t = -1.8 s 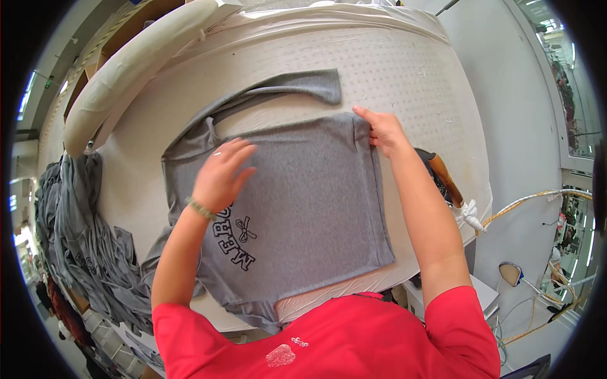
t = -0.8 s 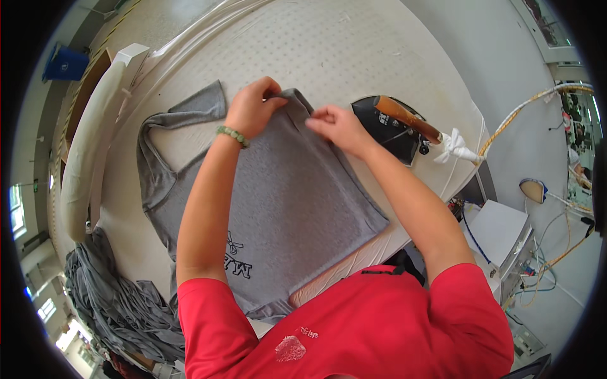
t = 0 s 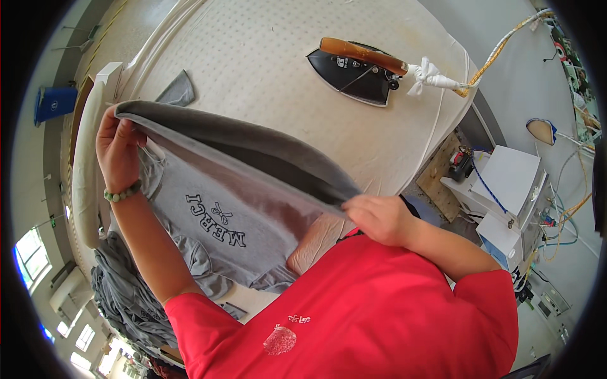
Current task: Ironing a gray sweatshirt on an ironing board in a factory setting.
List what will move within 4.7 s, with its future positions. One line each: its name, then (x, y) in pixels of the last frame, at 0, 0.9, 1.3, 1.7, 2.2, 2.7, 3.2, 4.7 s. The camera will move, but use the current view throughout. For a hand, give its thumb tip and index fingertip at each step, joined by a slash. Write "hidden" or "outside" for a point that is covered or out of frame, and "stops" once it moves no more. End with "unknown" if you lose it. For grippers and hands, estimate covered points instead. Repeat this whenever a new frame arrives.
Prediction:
gray MERCI hooded sweatshirt: (249, 197) (252, 165) (236, 166) (238, 169) (247, 169) (239, 170) (251, 170) (249, 179)
left hand: (125, 119)/(129, 106) (239, 70)/(228, 61) (266, 91)/(245, 73) (278, 77)/(247, 65) (332, 130)/(305, 106) (309, 120)/(288, 99) (259, 85)/(243, 68) (329, 129)/(302, 111)
right hand: (356, 217)/(353, 213) (351, 162)/(356, 152) (242, 62)/(248, 66) (304, 117)/(312, 126) (359, 163)/(362, 165) (335, 160)/(328, 143) (276, 84)/(277, 73) (352, 163)/(357, 159)

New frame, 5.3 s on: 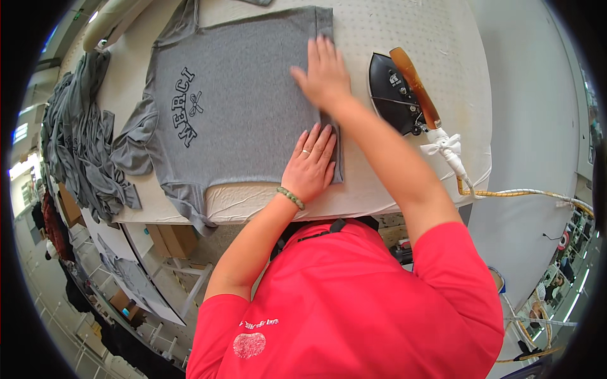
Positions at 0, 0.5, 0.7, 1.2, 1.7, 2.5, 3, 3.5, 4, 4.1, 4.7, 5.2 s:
gray MERCI hooded sweatshirt: (242, 102) (244, 103) (245, 104) (239, 104) (241, 104) (240, 104) (238, 103) (237, 108) (234, 103) (235, 101) (212, 114) (216, 113)
left hand: (332, 163)/(333, 135) (323, 166)/(325, 144) (313, 134)/(314, 113) (327, 137)/(324, 114) unknown
right hand: (297, 68)/(313, 40) (336, 136)/(339, 119) (334, 119)/(340, 110) (336, 133)/(338, 134) (328, 170)/(338, 166) (318, 149)/(325, 124) (291, 113)/(308, 79) (295, 126)/(312, 91) (303, 154)/(309, 119) (300, 149)/(305, 115) (128, 137)/(128, 125) (154, 140)/(155, 141)

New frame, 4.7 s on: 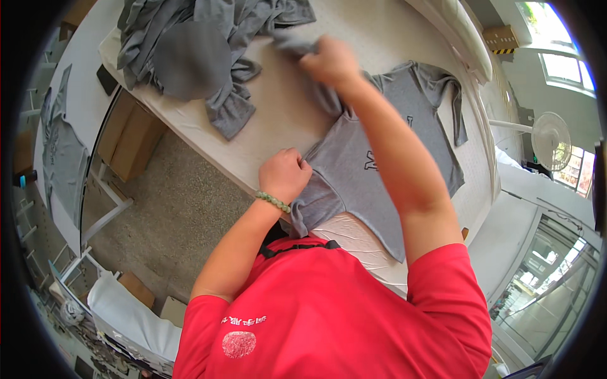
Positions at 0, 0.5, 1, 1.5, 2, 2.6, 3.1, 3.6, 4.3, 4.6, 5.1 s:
left hand: (305, 161)/(297, 163) (310, 161)/(300, 159) (313, 164)/(301, 163) (311, 163)/(302, 164) (306, 150)/(313, 131) (293, 149)/(325, 113) (313, 174)/(315, 169) (313, 174)/(312, 167) (316, 174)/(312, 166) (284, 239)/(282, 233) (300, 152)/(290, 151)
right hand: (312, 61)/(320, 51) (342, 115)/(339, 114) (359, 122)/(356, 122) (349, 118)/(350, 117) (331, 136)/(330, 119) (387, 176)/(402, 163) (341, 202)/(344, 201) (338, 199)/(341, 196) (327, 188)/(329, 175) (304, 161)/(308, 130) (325, 186)/(325, 169)

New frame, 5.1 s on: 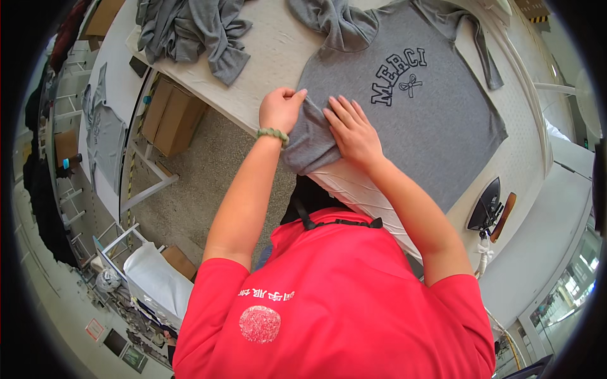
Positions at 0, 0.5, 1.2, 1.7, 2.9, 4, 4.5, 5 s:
gray MERCI hooded sweatshirt: (417, 106) (418, 106) (399, 109) (411, 106) (418, 97) (417, 98) stops
left hand: (302, 93)/(296, 96) (299, 95)/(289, 93) (301, 106)/(295, 99) (308, 80)/(325, 58) (377, 15)/(368, 12) (357, 10)/(393, 3) (356, 10)/(399, 1) (358, 8)/(402, 2)
right hand: (331, 127)/(327, 107) (322, 102)/(319, 84) (327, 54)/(326, 52) (366, 50)/(359, 41) (404, 5)/(400, 1) (402, 24)/(406, 8) (407, 42)/(416, 23) (424, 62)/(440, 50)

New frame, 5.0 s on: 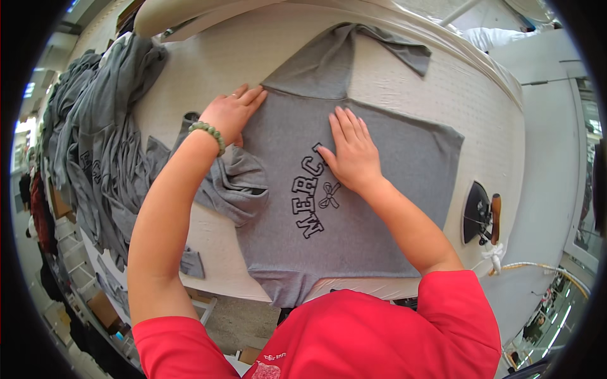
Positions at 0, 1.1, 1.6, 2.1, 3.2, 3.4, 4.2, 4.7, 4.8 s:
gray MERCI hooded sweatshirt: (349, 194) (349, 194) (349, 194) (349, 194) (362, 178) (368, 177) (355, 182) (356, 183) (356, 194)
black steam iron with wooden handle: (480, 214) (337, 122) (297, 102) (252, 146) (246, 246) (246, 264) (343, 248) (327, 251) (301, 255)
left hand: (235, 137)/(265, 92) (239, 137)/(264, 91) (243, 132)/(260, 101) (228, 203)/(228, 194) (290, 294)/(283, 292) (286, 298)/(286, 298) (259, 249)/(255, 251) (256, 252)/(252, 254) (254, 257)/(249, 257)
right hand: (328, 148)/(336, 120) (339, 104)/(361, 99) (298, 83)/(323, 91) (244, 137)/(262, 121) (245, 236)/(258, 220) (246, 260)/(252, 245) (354, 235)/(357, 218) (337, 240)/(340, 223) (310, 246)/(313, 228)

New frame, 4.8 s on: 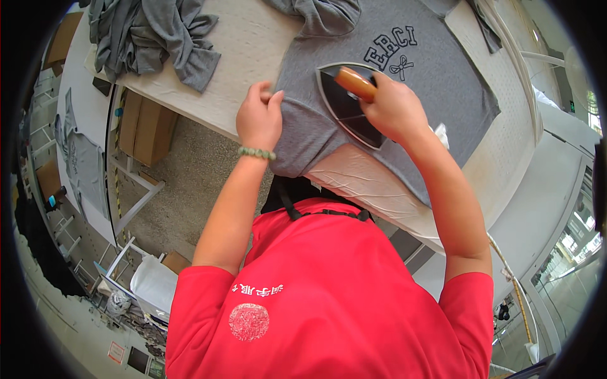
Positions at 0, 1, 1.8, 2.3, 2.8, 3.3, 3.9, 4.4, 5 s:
gray MERCI hooded sweatshirt: (413, 85) (413, 85) (413, 85) (404, 100) (402, 97) (402, 97) (412, 95) (407, 91) (385, 95)
black steam iron with wooden handle: (354, 102) (421, 197) (458, 210) (469, 205) (466, 201) (424, 196) (462, 152) (462, 146) (490, 102)
left hand: (282, 93)/(272, 93) (267, 131)/(261, 117) (415, 203)/(431, 194) (427, 192)/(442, 179) (410, 210)/(427, 195) (460, 137)/(477, 122) (491, 104)/(489, 100) (484, 103)/(486, 98) (439, 28)/(435, 21)
right hand: (367, 98)/(374, 87) (423, 207)/(430, 194) (464, 209)/(467, 207) (425, 199)/(429, 197) (476, 208)/(484, 205) (427, 215)/(442, 198) (466, 163)/(477, 154) (468, 158)/(478, 145) (496, 107)/(499, 105)

